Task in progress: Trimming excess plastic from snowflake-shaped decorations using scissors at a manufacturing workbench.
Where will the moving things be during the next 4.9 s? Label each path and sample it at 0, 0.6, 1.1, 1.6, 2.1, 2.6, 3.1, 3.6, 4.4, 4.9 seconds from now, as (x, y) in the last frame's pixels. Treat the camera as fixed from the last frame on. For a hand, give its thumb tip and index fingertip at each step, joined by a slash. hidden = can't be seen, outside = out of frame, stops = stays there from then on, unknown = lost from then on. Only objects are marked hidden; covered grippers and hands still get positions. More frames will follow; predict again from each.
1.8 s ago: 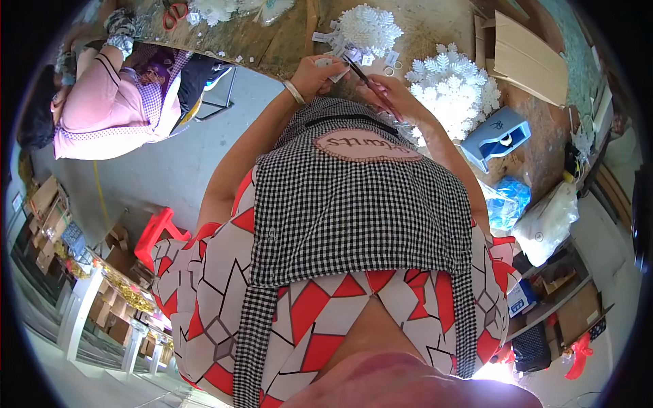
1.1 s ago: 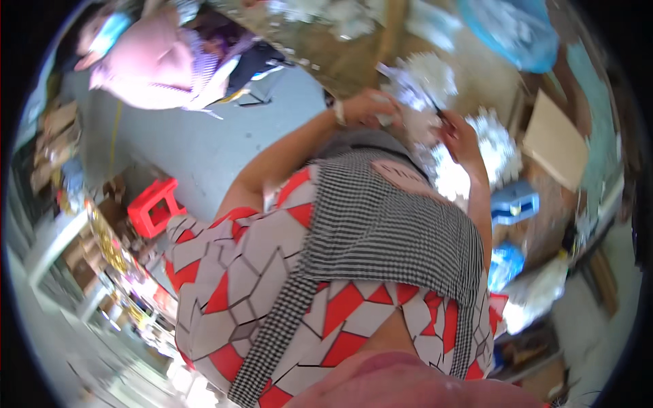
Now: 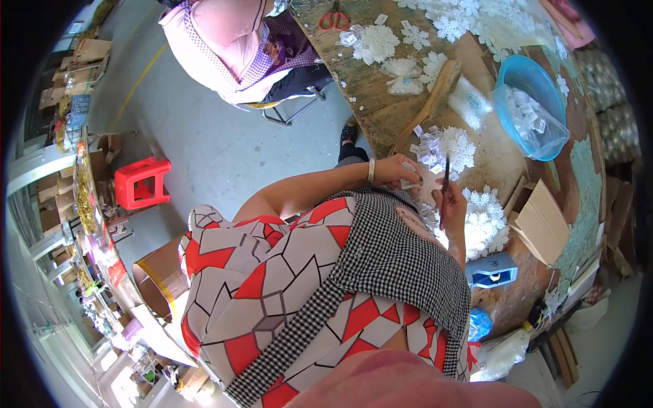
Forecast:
red-handled scissors: (445, 187) (429, 180) (454, 177) (480, 163) (498, 175) (509, 243) (476, 165) (482, 170) (495, 182) (487, 176)
bunch of small white tags: (407, 183) (399, 189) (387, 191) (386, 182) (391, 178) (391, 178) (389, 178) (386, 173) (430, 169) (417, 170)
white plastic snowflake: (453, 148) (453, 148) (453, 148) (455, 154) (471, 159) (485, 225) (490, 225) hidden hidden hidden
left hand: (417, 180)/(419, 182) (407, 187)/(409, 191) (401, 187)/(403, 193) (404, 180)/(408, 186) (411, 176)/(407, 182) (414, 169)/(403, 177) (411, 171)/(401, 178) (409, 165)/(402, 173) (437, 182)/(440, 186) (424, 165)/(421, 167)
right hand: (433, 191)/(438, 182) (416, 185)/(420, 173) (440, 180)/(452, 177) (465, 164)/(478, 163) (489, 171)/(491, 164) (500, 237)/(508, 239) (462, 164)/(478, 166) (468, 164)/(477, 164) (491, 173)/(494, 169) (481, 172)/(487, 172)

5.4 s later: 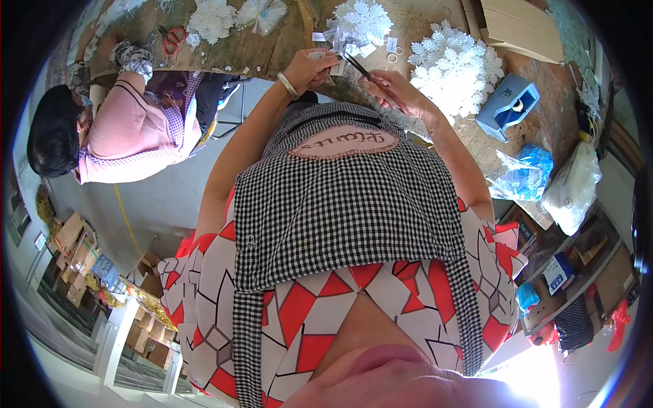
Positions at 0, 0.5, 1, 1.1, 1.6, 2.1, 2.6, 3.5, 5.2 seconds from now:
red-handled scissors: (369, 78) (391, 51) (378, 12) (380, 10) (395, 8) (482, 50) (355, 12) outside (355, 6)
bunch of small white tags: (335, 68) (333, 86) (332, 104) (333, 101) (312, 96) (305, 103) (280, 83) hidden hidden
white plastic snowflake: (362, 20) (362, 20) (362, 20) (362, 20) (360, 18) (443, 52) (450, 48) hidden hidden
left hand: (337, 58)/(337, 60) (336, 75)/(339, 76) (343, 118)/(350, 114) (342, 114)/(351, 113) (326, 78)/(338, 83) (321, 80)/(334, 83) (286, 58)/(295, 58) (299, 43)/(306, 41) (341, 48)/(336, 47)
right hand: (370, 77)/(361, 84) (387, 66)/(386, 59) (372, 24)/(381, 9) (373, 22)/(381, 7) (380, 13)/(385, 2) (469, 50)/(477, 41) (355, 21)/(356, 4) (371, 7)/outside (355, 15)/outside

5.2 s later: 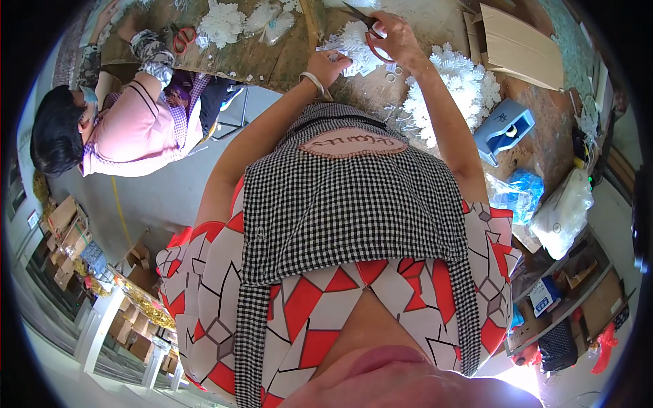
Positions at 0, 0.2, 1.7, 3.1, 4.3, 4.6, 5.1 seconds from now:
red-handled scissors: (371, 24) (391, 21) (411, 18) (383, 79) (377, 88) (404, 52) (418, 39)
bunch of small white tags: hidden hidden hidden (327, 86) (331, 93) (323, 95) (310, 101)
white plastic snowflake: (357, 43) (365, 41) (367, 24) (368, 41) (368, 41) (368, 41) (375, 41)
left hand: (352, 62)/(347, 61) (347, 63)/(345, 62) (324, 38)/(330, 35) (328, 79)/(331, 78) (337, 84)/(337, 85) (337, 112)/(335, 110) (329, 91)/(344, 90)
right hand: (370, 33)/(372, 18) (392, 36)/(390, 20) (395, 12)/(395, 1) (384, 83)/(375, 82) (373, 101)/(372, 90) (385, 59)/(404, 54) (398, 41)/(407, 32)

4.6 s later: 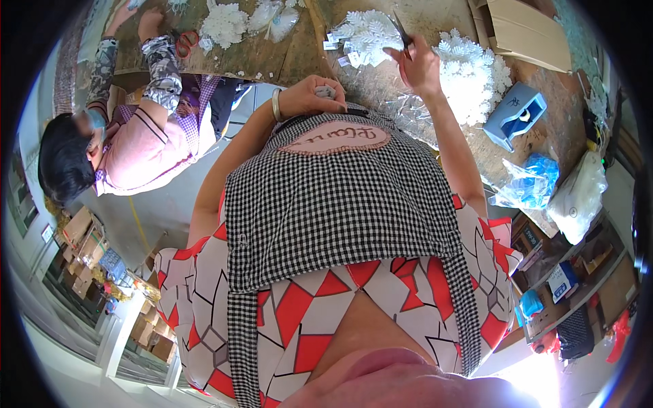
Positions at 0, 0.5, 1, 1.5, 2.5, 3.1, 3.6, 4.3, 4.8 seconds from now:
red-handled scissors: (406, 41) (420, 26) (496, 65) (442, 62) (427, 23) (434, 19) (416, 16) (427, 7) (423, 8)
bunch of small white tags: (325, 93) (313, 101) (308, 75) hidden hidden hidden (318, 58) (325, 67) (343, 67)
white plastic snowflake: (369, 34) (374, 33) (457, 61) (475, 72) hidden hidden hidden hidden hidden
left hand: (342, 109)/(340, 107) (332, 88)/(347, 86) (323, 48)/(332, 50) (353, 38)/(348, 37) (335, 30)/(333, 33) (336, 42)/(332, 38) (320, 38)/(322, 32) (352, 56)/(362, 61) (355, 53)/(362, 63)
right hand: (387, 50)/(406, 43) (400, 30)/(408, 20) (479, 64)/(484, 56) (428, 63)/(441, 53) (415, 29)/(418, 17) (421, 21)/(425, 11) (403, 19)/(401, 8) (421, 11)/outside (417, 9)/(412, 2)

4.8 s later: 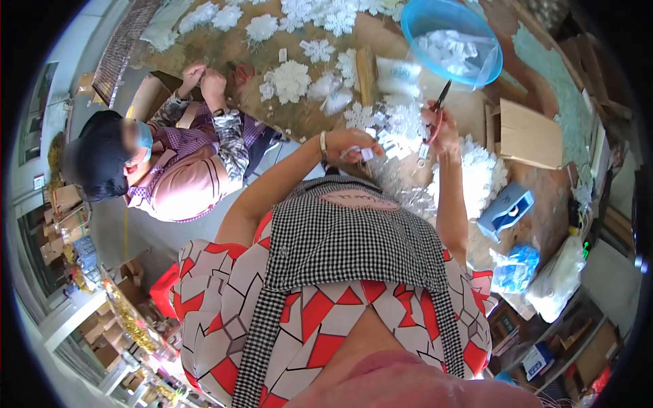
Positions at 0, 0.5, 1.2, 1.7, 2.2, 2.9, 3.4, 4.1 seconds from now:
red-handled scissors: (437, 109) (430, 93) (432, 88) (388, 148) (390, 147) (377, 147) (372, 148) (386, 149)
bunch of small white tags: (362, 154) (356, 146) (354, 146) (352, 146) hidden hidden (344, 153) (349, 133)
left hand: (374, 144)/(378, 154) (367, 134)/(372, 142) (370, 129)/(378, 135) (367, 135)/(369, 140) (371, 155)/(378, 149) (346, 141)/(353, 143) (356, 147)/(362, 151) (348, 121)/(342, 118)
right hand: (432, 109)/(429, 102) (422, 99)/(422, 91) (420, 102)/(425, 95) (386, 155)/(383, 155) (388, 145)/(389, 155) (378, 148)/(372, 152) (369, 161)/(366, 147) (380, 157)/(380, 152)

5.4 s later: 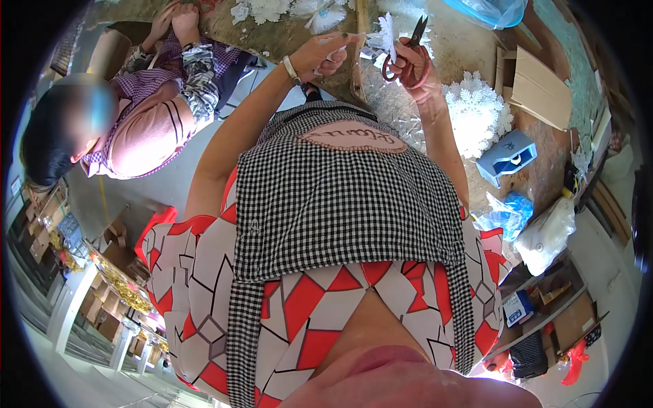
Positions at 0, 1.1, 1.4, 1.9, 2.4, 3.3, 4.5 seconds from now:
red-handled scissors: (412, 49) (406, 95) (385, 86) (422, 80) (405, 40) (390, 40) (506, 110)
bunch of small white tags: (332, 57) (354, 80) (367, 86) (347, 93) (338, 101) (323, 89) (346, 84)
white plastic snowflake: hidden (409, 47) (409, 47) (409, 47) (390, 49) (375, 49) (476, 100)
left hand: (347, 39)/(360, 43) (376, 74)/(371, 76) (373, 76)/(368, 79) (358, 87)/(355, 90) (355, 96)/(360, 98) (346, 70)/(352, 71) (370, 67)/(371, 67)
right hand: (400, 47)/(400, 42) (410, 97)/(396, 98) (383, 93)/(379, 91) (407, 85)/(417, 73) (402, 45)/(405, 32) (388, 49)/(392, 38) (495, 111)/(505, 108)

